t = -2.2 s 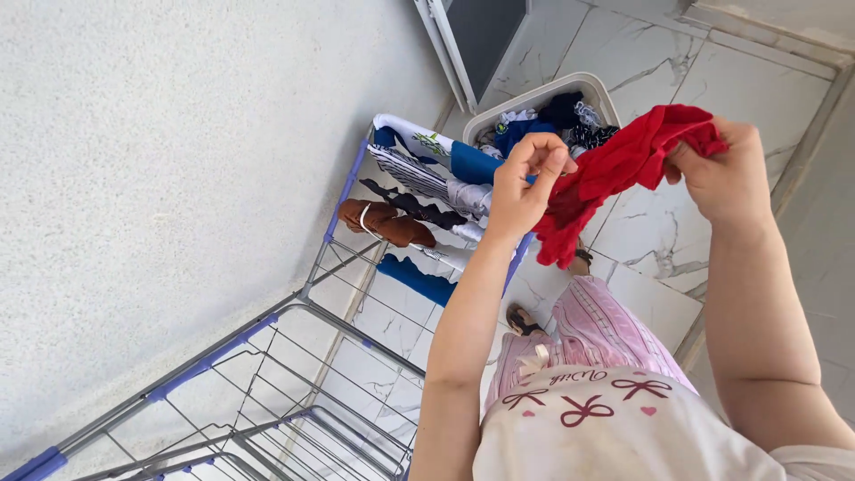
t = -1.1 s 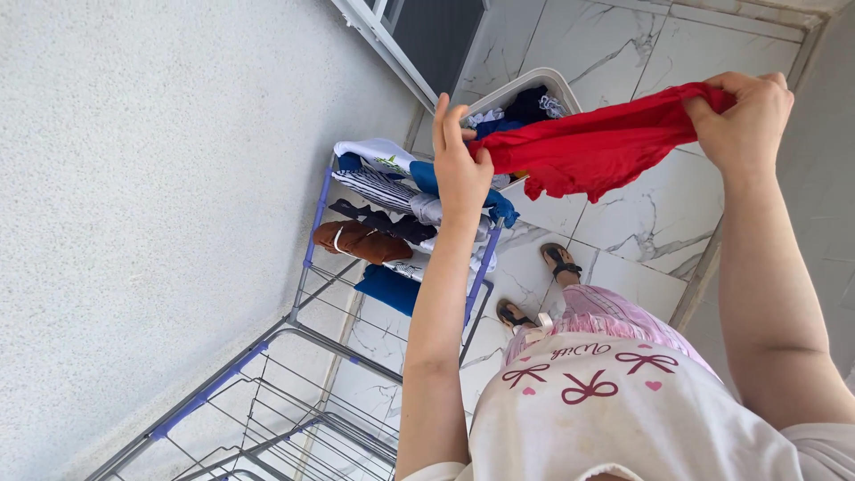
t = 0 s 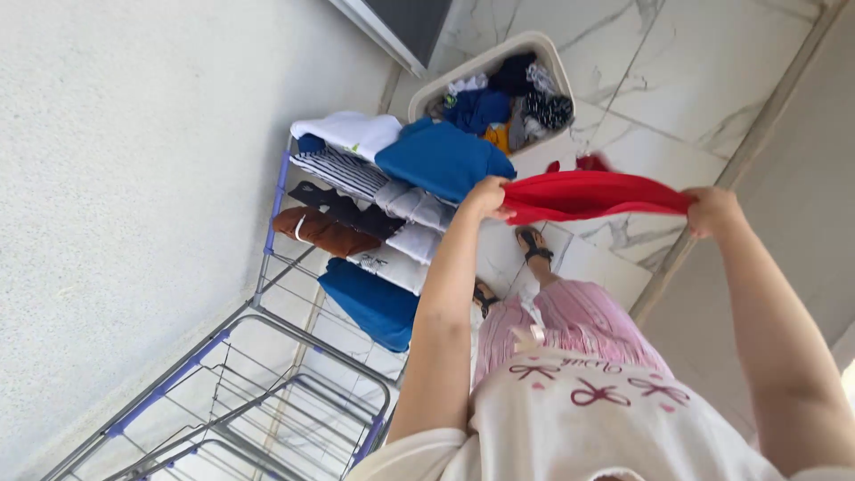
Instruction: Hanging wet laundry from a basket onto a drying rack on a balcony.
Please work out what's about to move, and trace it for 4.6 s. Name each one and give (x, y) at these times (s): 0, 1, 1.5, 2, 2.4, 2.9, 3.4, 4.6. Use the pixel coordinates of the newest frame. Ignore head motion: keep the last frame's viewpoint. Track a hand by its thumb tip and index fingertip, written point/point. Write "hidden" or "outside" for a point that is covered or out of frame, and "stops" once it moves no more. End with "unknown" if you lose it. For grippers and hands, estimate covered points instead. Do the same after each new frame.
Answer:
red garment: (594, 195) (307, 244) (301, 290) (363, 265) (366, 248) (319, 263) (339, 231) (316, 219)
left hand: (508, 161)/(520, 156) (153, 269)/(178, 281) (234, 271)/(236, 247) (343, 260)/(326, 256) (341, 240)/(333, 239) (267, 259)/(271, 253) (343, 221)/(335, 217) (466, 130)/(460, 124)
right hand: (703, 203)/(683, 186) (411, 201)/(377, 203) (422, 280)/(413, 284) (436, 264)/(439, 272) (428, 269)/(443, 270) (409, 269)/(402, 267) (402, 250)/(412, 244) (488, 145)/(494, 130)

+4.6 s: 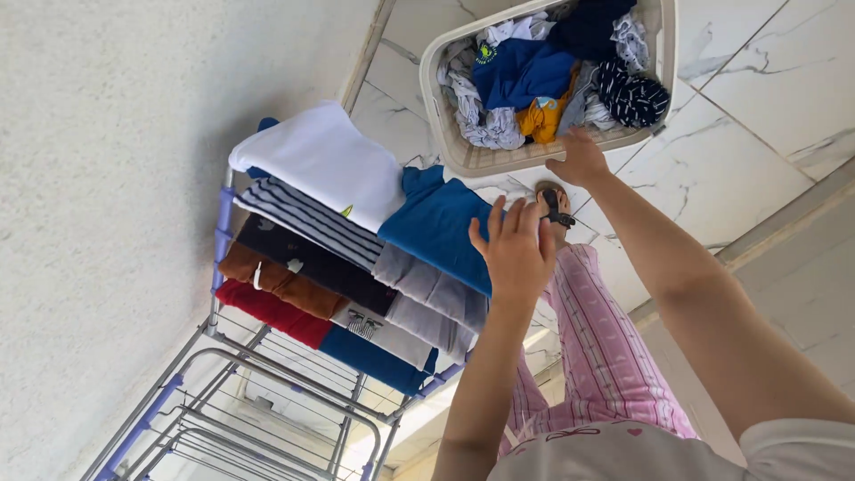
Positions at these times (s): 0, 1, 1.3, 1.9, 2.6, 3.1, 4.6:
blue shorts with white lining and green drawstring: (521, 72) (621, 217) (617, 210) (694, 236) (354, 364) (300, 381) (286, 414)
left hand: (545, 223)/(535, 207) (590, 210)/(592, 184) (644, 443)/(646, 420) (645, 419)/(606, 330) outside outside outside
right hand: (547, 163)/(558, 138) (676, 334)/(667, 311) (744, 321)/(689, 243) outside outside outside outside

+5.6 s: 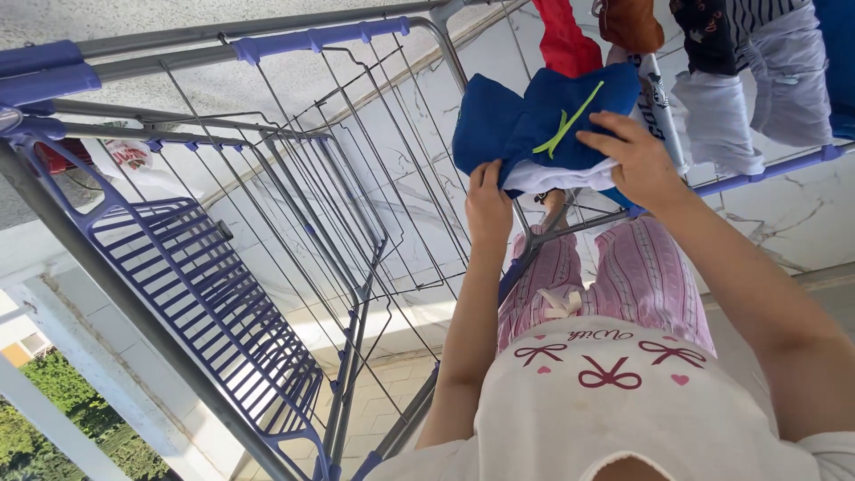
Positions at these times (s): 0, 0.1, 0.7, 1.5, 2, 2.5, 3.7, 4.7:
blue shorts with white lining and green drawstring: (545, 127) (551, 139) (564, 181) (528, 154) stops
left hand: (497, 190)/(500, 160) (536, 214)/(536, 190) (534, 181)/(558, 193) (609, 176)/(604, 146) (763, 163)/(779, 146) (718, 162)/(732, 151) outside outside
right hand: (613, 153)/(579, 134) (611, 195)/(576, 180) (584, 186)/(581, 192) (701, 198)/(690, 182) (718, 187)/(734, 178) (737, 157)/(743, 157) outside outside

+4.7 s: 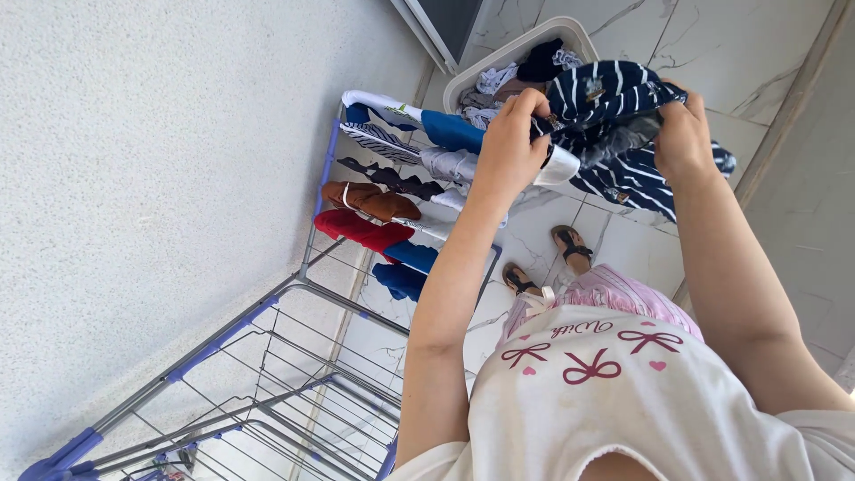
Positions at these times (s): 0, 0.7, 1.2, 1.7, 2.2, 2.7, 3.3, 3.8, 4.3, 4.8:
navy shorts with white stripes: (621, 134) (595, 111) (587, 111) (717, 48) (641, 140) (643, 58) (411, 224) (297, 260) (354, 239) (332, 245)
left hand: (541, 136)/(537, 109) (554, 105)/(533, 109) (529, 99)/(513, 96) (578, 38)/(592, 5) (554, 102)/(555, 92) (539, 97)/(555, 70) (327, 212)/(334, 200) unknown
right hand: (661, 96)/(662, 82) (643, 124)/(664, 121) (635, 96)/(657, 68) (755, 42)/(746, 43) (723, 81)/(718, 71) (720, 101)/(686, 92) (502, 238)/(500, 209) (348, 256)/(314, 254) (395, 259)/(388, 250) (382, 256)/(371, 246)

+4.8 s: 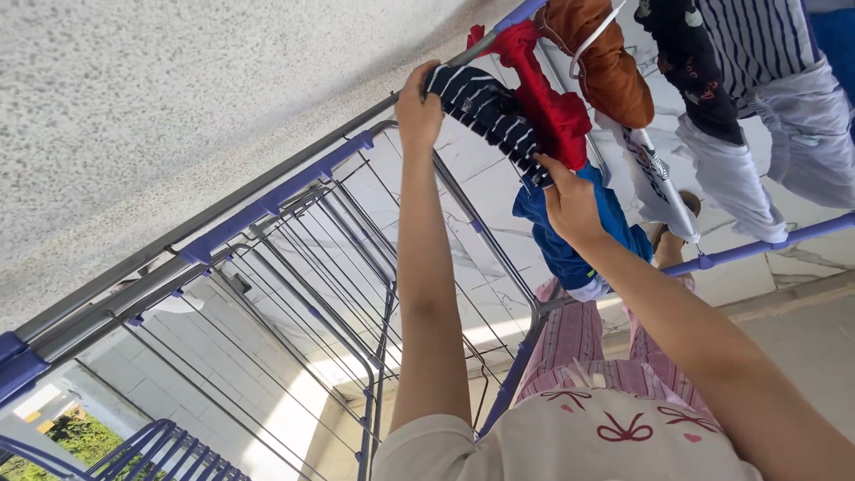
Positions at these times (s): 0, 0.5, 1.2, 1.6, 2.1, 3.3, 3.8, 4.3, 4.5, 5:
grey shorts: hidden hidden (826, 96) (826, 96) (826, 96) outside outside outside (850, 219) (607, 170)
left hand: (431, 98)/(436, 63) (456, 131)/(437, 106) (605, 180)/(577, 143) (836, 165)/(847, 136) (771, 144)/(771, 127) outside outside outside (766, 143)/(800, 127) (548, 297)/(552, 271)
right hand: (547, 178)/(543, 156) (491, 208)/(489, 180) (732, 202)/(736, 187) (803, 179)/(810, 172) (668, 136)/(675, 131) outside outside unknown

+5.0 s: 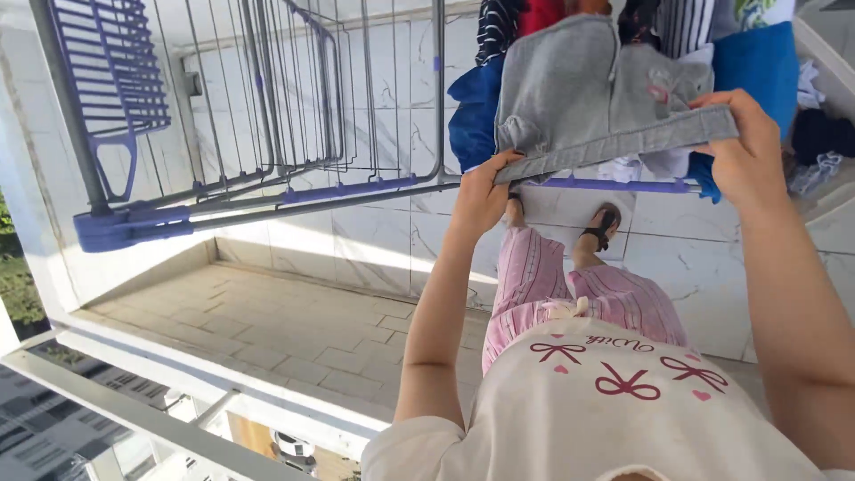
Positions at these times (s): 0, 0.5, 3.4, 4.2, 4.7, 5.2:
grey shorts: (601, 107) (541, 126) (713, 94) (524, 148) (544, 169) (543, 135)
grey and purple drying rack folding wing: (301, 94) (301, 94) (447, 135) (439, 154) stops
left hand: (505, 176)/(521, 152) (531, 193)/(520, 169) (376, 254)/(358, 257) (506, 208)/(498, 191) (535, 196)/(536, 185) (501, 210)/(488, 199)
right hand: (710, 119)/(701, 113) (580, 69)/(566, 74) (696, 77)/(669, 93) (519, 83)/(503, 82) (560, 108)/(542, 108) (541, 113)/(531, 116)

